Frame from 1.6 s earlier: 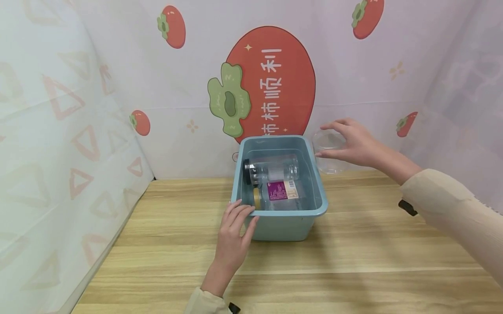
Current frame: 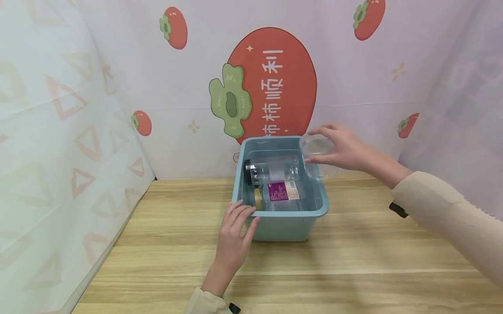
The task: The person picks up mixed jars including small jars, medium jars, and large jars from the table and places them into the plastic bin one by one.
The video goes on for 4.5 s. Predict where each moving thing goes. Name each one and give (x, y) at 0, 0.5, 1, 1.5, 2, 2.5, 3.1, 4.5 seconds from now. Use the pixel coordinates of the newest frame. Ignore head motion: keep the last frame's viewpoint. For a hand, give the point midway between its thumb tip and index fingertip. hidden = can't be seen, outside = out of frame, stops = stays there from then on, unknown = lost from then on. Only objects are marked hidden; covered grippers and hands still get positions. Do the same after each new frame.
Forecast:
clear plastic jar: (317, 156) (313, 158) (310, 160) (306, 161) (302, 164) (300, 166) (297, 170) (304, 195)
right hand: (309, 149) (304, 151) (300, 153) (297, 155) (293, 158) (291, 162) (287, 165) unknown

